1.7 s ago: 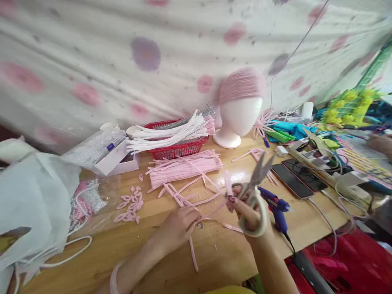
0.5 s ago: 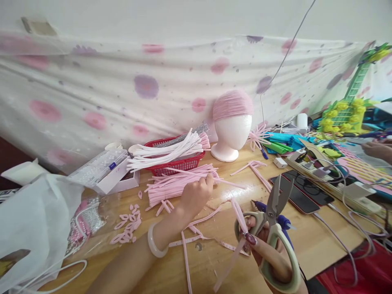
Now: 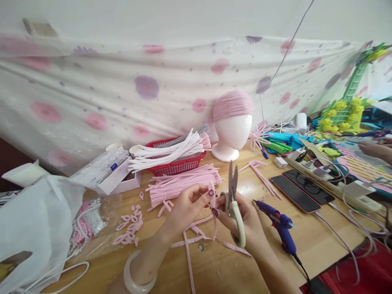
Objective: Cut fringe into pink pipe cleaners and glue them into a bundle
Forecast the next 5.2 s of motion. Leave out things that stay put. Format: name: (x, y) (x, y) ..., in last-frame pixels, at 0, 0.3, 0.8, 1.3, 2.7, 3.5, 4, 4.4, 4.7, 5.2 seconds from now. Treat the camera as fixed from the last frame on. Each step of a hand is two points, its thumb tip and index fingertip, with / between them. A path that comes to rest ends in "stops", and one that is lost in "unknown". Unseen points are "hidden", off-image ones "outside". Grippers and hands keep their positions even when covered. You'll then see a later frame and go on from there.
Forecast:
cream-handled scissors: (232, 202) (220, 179) (202, 167) (199, 169) (197, 170) (200, 168) (199, 167) (199, 167) (200, 168) (195, 169)
pink pipe cleaner with looped end: (213, 198) (190, 170) (170, 154) (178, 160) (175, 156) (175, 154) (180, 157) (179, 157) (179, 156) (176, 155)
left hand: (214, 192)/(214, 196) (194, 168)/(193, 172) (171, 151)/(171, 159) (177, 157)/(181, 160) (177, 154)/(180, 162) (175, 154)/(180, 159) (179, 157)/(182, 157) (179, 157)/(183, 159) (179, 156)/(183, 159) (176, 156)/(178, 158)
right hand: (212, 213)/(219, 207) (205, 192)/(214, 189) (198, 172)/(210, 177) (198, 176)/(211, 180) (197, 175)/(208, 180) (198, 172)/(209, 176) (200, 172)/(209, 178) (201, 172)/(209, 179) (200, 172)/(210, 180) (196, 175)/(206, 180)

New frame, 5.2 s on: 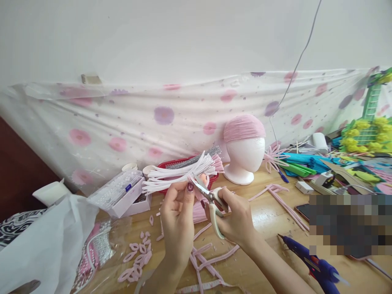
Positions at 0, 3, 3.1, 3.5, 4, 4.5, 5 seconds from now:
cream-handled scissors: (211, 197) (239, 178) (240, 178) (222, 194) (213, 202) stops
pink pipe cleaner with looped end: (192, 184) (199, 188) (199, 187) (162, 174) stops
left hand: (193, 186)/(194, 186) (197, 200)/(196, 199) (199, 196)/(198, 196) (166, 175)/(169, 178) stops
right hand: (211, 204)/(223, 211) (216, 198)/(224, 191) (216, 197)/(224, 191) (211, 210)/(228, 206) (215, 210)/(228, 213) (212, 205)/(229, 214) (212, 209)/(231, 214)

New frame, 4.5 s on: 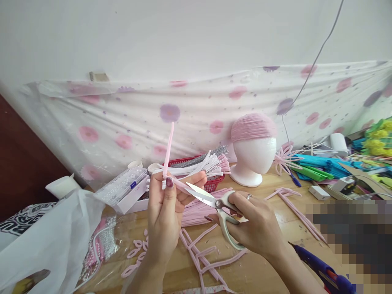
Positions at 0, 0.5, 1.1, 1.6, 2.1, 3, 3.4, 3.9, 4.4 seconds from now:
right hand: (218, 208)/(236, 218) (217, 212)/(239, 219) (220, 206)/(232, 212) (216, 202)/(231, 211) (215, 210)/(239, 216) (214, 223)/(240, 225) (215, 223)/(237, 219) (218, 214)/(237, 219) (219, 211)/(239, 219)

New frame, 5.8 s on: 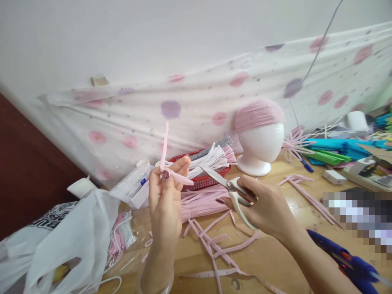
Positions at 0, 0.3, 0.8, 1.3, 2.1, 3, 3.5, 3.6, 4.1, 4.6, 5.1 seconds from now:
cream-handled scissors: (230, 186) (259, 238) (254, 243) (242, 218) (225, 211) (230, 204) (223, 203) (222, 203) (222, 200) (223, 199) (244, 214)
pink pipe cleaner with looped end: (164, 169) (170, 170) (175, 176) (164, 178) (159, 181) (164, 177) (163, 179) (162, 180) (164, 181) (165, 180) (162, 177)
left hand: (171, 170)/(173, 173) (175, 172)/(175, 173) (178, 180)/(182, 178) (168, 181)/(173, 185) (167, 185)/(169, 187) (169, 178)/(173, 185) (170, 180)/(170, 189) (170, 182)/(170, 189) (172, 184)/(173, 191) (173, 182)/(172, 189) (167, 178)/(169, 184)
right hand: (229, 195)/(249, 200) (273, 240)/(278, 250) (274, 252)/(270, 255) (235, 231)/(258, 236) (230, 218)/(249, 227) (230, 212)/(250, 218) (225, 207)/(239, 213) (225, 206)/(238, 213) (231, 202)/(239, 211) (233, 200)/(244, 213) (252, 218)/(253, 218)

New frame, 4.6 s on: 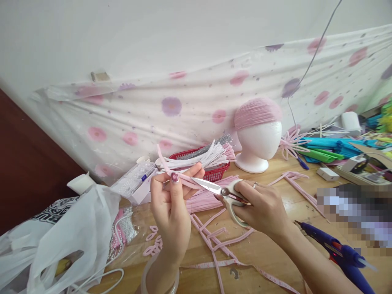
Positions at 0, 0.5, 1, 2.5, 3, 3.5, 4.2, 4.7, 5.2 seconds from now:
cream-handled scissors: (224, 192) (243, 208) (244, 225) (227, 195) (240, 183) (242, 179) (244, 180) (225, 198) (226, 197)
pink pipe cleaner with looped end: (170, 172) (167, 170) (172, 171) (180, 167) (178, 166) (191, 169) (194, 172) (175, 170) (176, 169)
left hand: (178, 174)/(177, 181) (172, 170)/(174, 176) (177, 173)/(177, 177) (185, 171)/(186, 173) (183, 168)/(184, 174) (195, 171)/(194, 174) (200, 173)/(202, 175) (182, 169)/(184, 173) (186, 172)/(184, 172)
right hand: (233, 193)/(244, 205) (251, 211)/(252, 211) (261, 233)/(255, 229) (228, 199)/(247, 208) (231, 195)/(250, 193) (222, 200)/(232, 191) (231, 192)/(233, 199) (221, 213)/(246, 209) (223, 210)/(249, 208)

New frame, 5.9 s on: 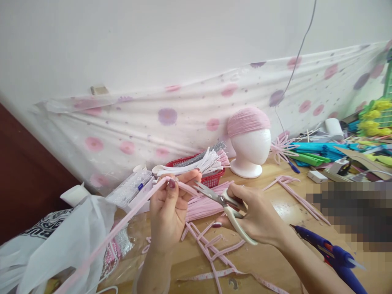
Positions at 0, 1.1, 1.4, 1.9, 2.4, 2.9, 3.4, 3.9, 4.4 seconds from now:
cream-handled scissors: (223, 201) (222, 199) (236, 188) (235, 206) (227, 206) (221, 203) (222, 203) (227, 202) (226, 205)
pink pipe cleaner with looped end: (169, 179) (174, 181) (166, 178) (154, 175) (164, 182) (167, 180) stops
left hand: (180, 179)/(180, 181) (181, 179)/(185, 182) (172, 176)/(177, 178) (160, 175)/(159, 180) (173, 182)/(173, 186) (173, 179)/(172, 181) stops
right hand: (217, 216)/(241, 210) (220, 201)/(241, 209) (223, 199)/(242, 195) (243, 216)/(246, 217) (223, 217)/(247, 221) (220, 210)/(243, 217) (223, 207)/(241, 215) (227, 207)/(247, 213) (224, 215)/(246, 216)

